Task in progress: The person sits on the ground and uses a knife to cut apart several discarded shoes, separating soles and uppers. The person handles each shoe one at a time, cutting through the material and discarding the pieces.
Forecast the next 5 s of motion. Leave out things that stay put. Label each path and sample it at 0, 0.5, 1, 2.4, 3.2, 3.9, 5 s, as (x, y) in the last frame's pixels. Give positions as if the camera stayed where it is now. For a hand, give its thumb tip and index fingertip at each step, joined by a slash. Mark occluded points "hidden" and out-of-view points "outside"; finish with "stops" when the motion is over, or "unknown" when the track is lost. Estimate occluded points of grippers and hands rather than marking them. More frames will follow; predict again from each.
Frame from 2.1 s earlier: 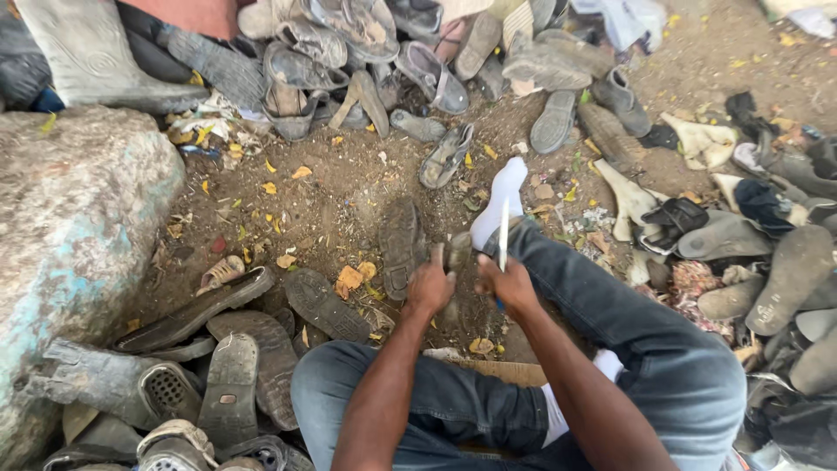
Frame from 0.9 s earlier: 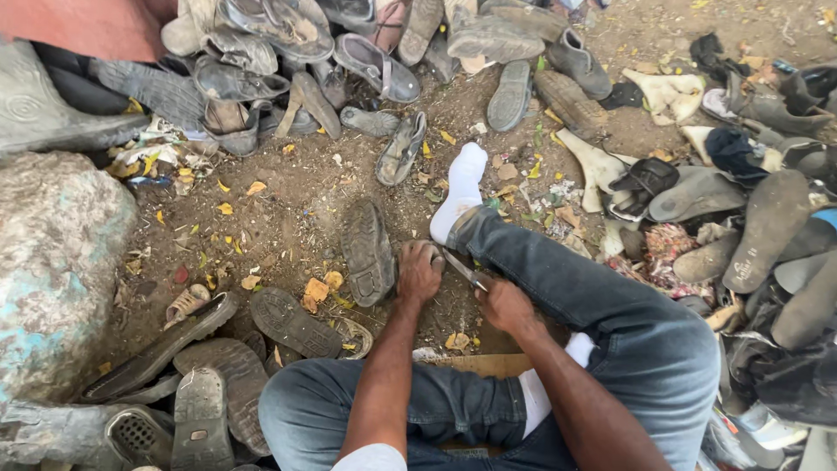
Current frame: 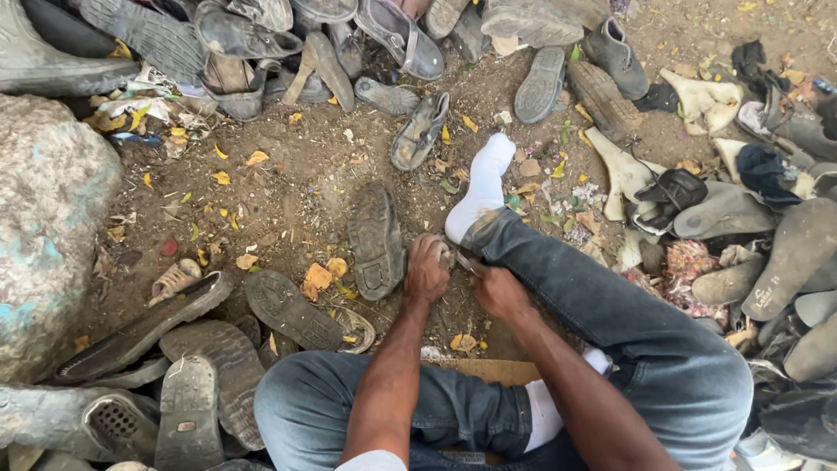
knife: (467, 264) (465, 283) (463, 290) (446, 243) (448, 267) (465, 271) (450, 272)
left hand: (449, 250)/(445, 245) (443, 245)/(442, 240) (437, 238)/(434, 234) (418, 226)/(410, 226) (393, 217)/(384, 222) (458, 276)/(451, 263) (454, 271)/(452, 261)
right hand: (478, 283)/(475, 268) (472, 297)/(467, 289) (468, 310)/(468, 305) (459, 265)/(458, 257) (462, 297)/(458, 286) (468, 290)/(465, 272) (457, 296)/(458, 288)

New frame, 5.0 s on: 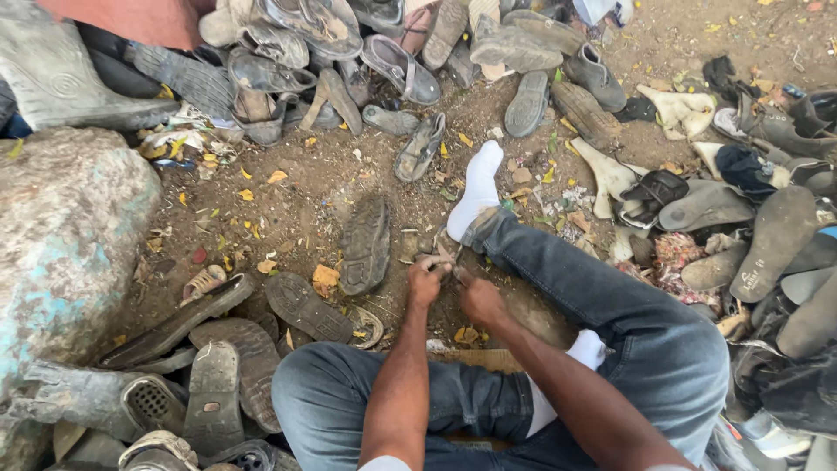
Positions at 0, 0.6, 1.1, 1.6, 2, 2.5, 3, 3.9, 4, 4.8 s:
knife: (451, 264) (464, 274) (437, 253) (441, 264) (446, 281) (470, 289) (476, 295) (474, 287) (482, 286) (480, 275)
small tan sandal: (443, 256) (443, 258) (440, 259) (444, 259) (447, 259) (447, 253) (446, 260) (446, 260) (446, 260) (340, 285)
tan sandal straps: hidden hidden hidden hidden hidden (419, 256) (368, 238) (788, 343) (703, 342) hidden
left hand: (454, 261)/(452, 253) (433, 261)/(407, 253) (427, 255)/(421, 260) (422, 262)/(421, 267) (429, 265)/(422, 269) (424, 256)/(421, 253) (383, 247)/(385, 242) (754, 449)/(794, 397) (718, 362)/(715, 317) (358, 326)/(337, 318)
right hand: (458, 285)/(459, 279) (470, 294)/(471, 275) (444, 264)/(440, 249) (456, 287)/(452, 269) (462, 300)/(452, 282) (488, 309)/(483, 299) (493, 318)/(479, 296) (486, 313)/(486, 293) (490, 312)/(490, 293) (485, 294)/(484, 275)

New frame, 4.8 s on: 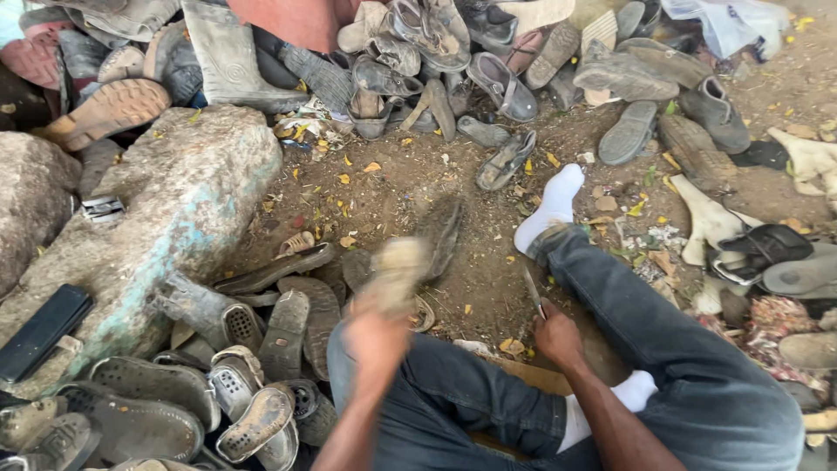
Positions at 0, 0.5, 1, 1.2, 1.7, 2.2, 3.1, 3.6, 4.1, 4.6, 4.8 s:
knife: (535, 294) (524, 294) (531, 284) (540, 282) (519, 288) (515, 289) (491, 267) (494, 280) (497, 284) (496, 292) (498, 299)
dark gray shoe: (441, 235) (441, 235) (474, 255) (471, 251) (483, 261) (493, 258) stops
left hand: (402, 307)/(386, 295) (447, 250)/(415, 230) (463, 258)/(460, 263) (470, 258)/(448, 252) (473, 282)/(469, 286) (479, 273)/(480, 267) (483, 283)/(487, 275) (491, 280)/(483, 279) stops
right hand: (536, 314)/(539, 295) (524, 315)/(529, 297) (530, 304)/(536, 286) (538, 303)/(544, 284) (521, 311)/(529, 290) (520, 310)/(525, 301) (506, 305)/(507, 288) (511, 318)/(513, 292) (506, 311)/(510, 303) (491, 301)/(496, 303) (497, 312)/(494, 320)

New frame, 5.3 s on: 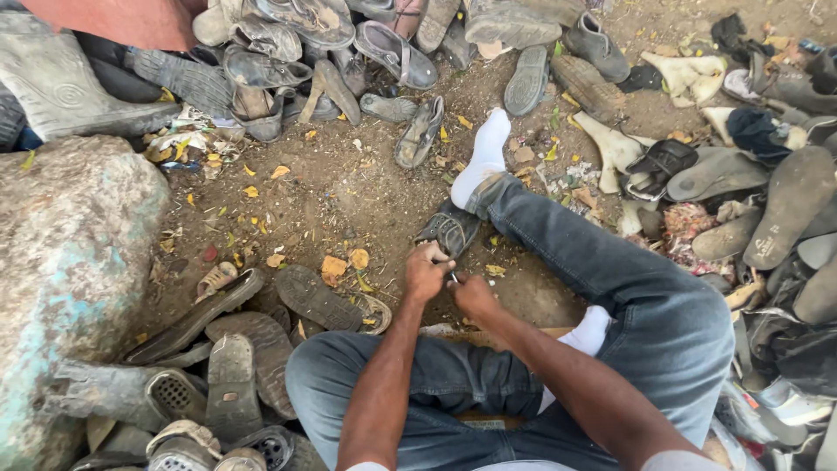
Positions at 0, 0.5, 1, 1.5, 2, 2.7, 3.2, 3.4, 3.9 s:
knife: (452, 275) (447, 303) (519, 265) (446, 251) (474, 284) (492, 305) (501, 290) (490, 305) hidden
dark gray shoe: (447, 233) (448, 237) (448, 235) (449, 237) (449, 239) (473, 241) (487, 242) (482, 243) (494, 241)
left hand: (454, 261)/(444, 258) (455, 262)/(444, 260) (457, 258)/(437, 253) (460, 283)/(445, 266) (456, 283)/(447, 261) (500, 263)/(488, 263) (506, 256)/(503, 254) (503, 252)/(497, 254) (503, 223)/(504, 219)
right hand: (450, 295)/(454, 298) (442, 312)/(440, 313) (522, 291)/(523, 287) (462, 266)/(460, 246) (474, 294)/(480, 298) (487, 309)/(493, 314) (494, 303)/(494, 306) (487, 305)/(489, 303) (475, 305)/(485, 295)

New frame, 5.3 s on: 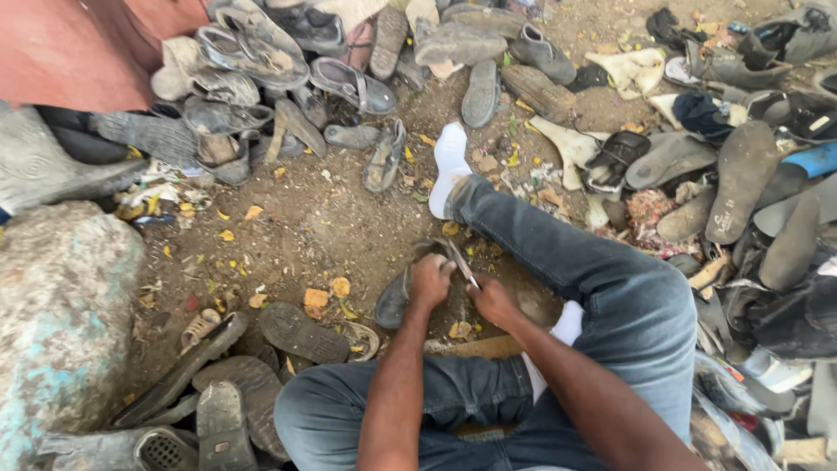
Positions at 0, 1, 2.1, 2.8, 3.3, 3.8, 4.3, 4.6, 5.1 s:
knife: (464, 267) (455, 274) (441, 274) (445, 311) (483, 289) (457, 272) (451, 267) (450, 282) (445, 310)
dark gray shoe: (407, 287) (407, 273) (403, 272) (409, 270) (431, 249) (423, 250) (424, 257) (423, 258) (417, 272)
left hand: (456, 262)/(448, 263) (442, 244)/(435, 248) (429, 241)/(425, 252) (438, 250)/(416, 241) (455, 253)/(418, 244) (443, 251)/(410, 254) (439, 254)/(406, 253) (437, 253)/(404, 252) (429, 254)/(410, 258)
right hand: (463, 282)/(462, 272) (460, 293)/(458, 289) (448, 290)/(448, 283) (459, 326)/(457, 325) (500, 302)/(498, 298) (454, 276)/(456, 270) (448, 277)/(452, 275) (446, 293)/(451, 292) (450, 323)/(451, 323)

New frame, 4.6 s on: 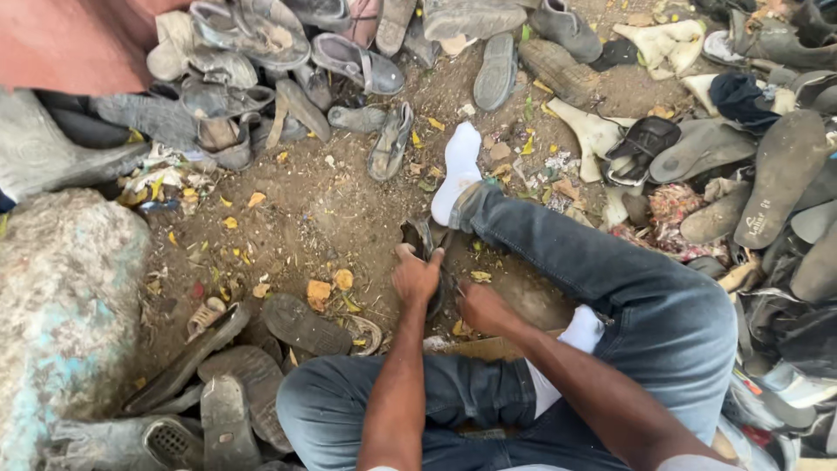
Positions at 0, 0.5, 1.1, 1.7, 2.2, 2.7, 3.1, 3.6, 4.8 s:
knife: (454, 283) (447, 312) (447, 333) (468, 341) (471, 314) (472, 344) (475, 316) (475, 294) (433, 237)
dark gray shoe: (426, 255) (420, 269) (420, 269) (434, 262) (444, 262) (442, 261) (449, 264) (456, 259) (437, 260)
left hand: (441, 251)/(408, 248) (433, 252)/(414, 254) (412, 240)/(405, 254) (457, 282)/(421, 271) (450, 277)/(441, 284) (442, 271)/(435, 280) (447, 270)/(439, 279) (440, 269)/(439, 274) (418, 231)/(418, 240)
right hand: (449, 295)/(454, 292) (452, 326)/(453, 325) (451, 352)/(452, 354) (464, 352)/(465, 353) (471, 326)/(477, 326) (478, 351)/(478, 349) (478, 338)/(484, 326) (473, 329)/(476, 324) (440, 246)/(441, 236)

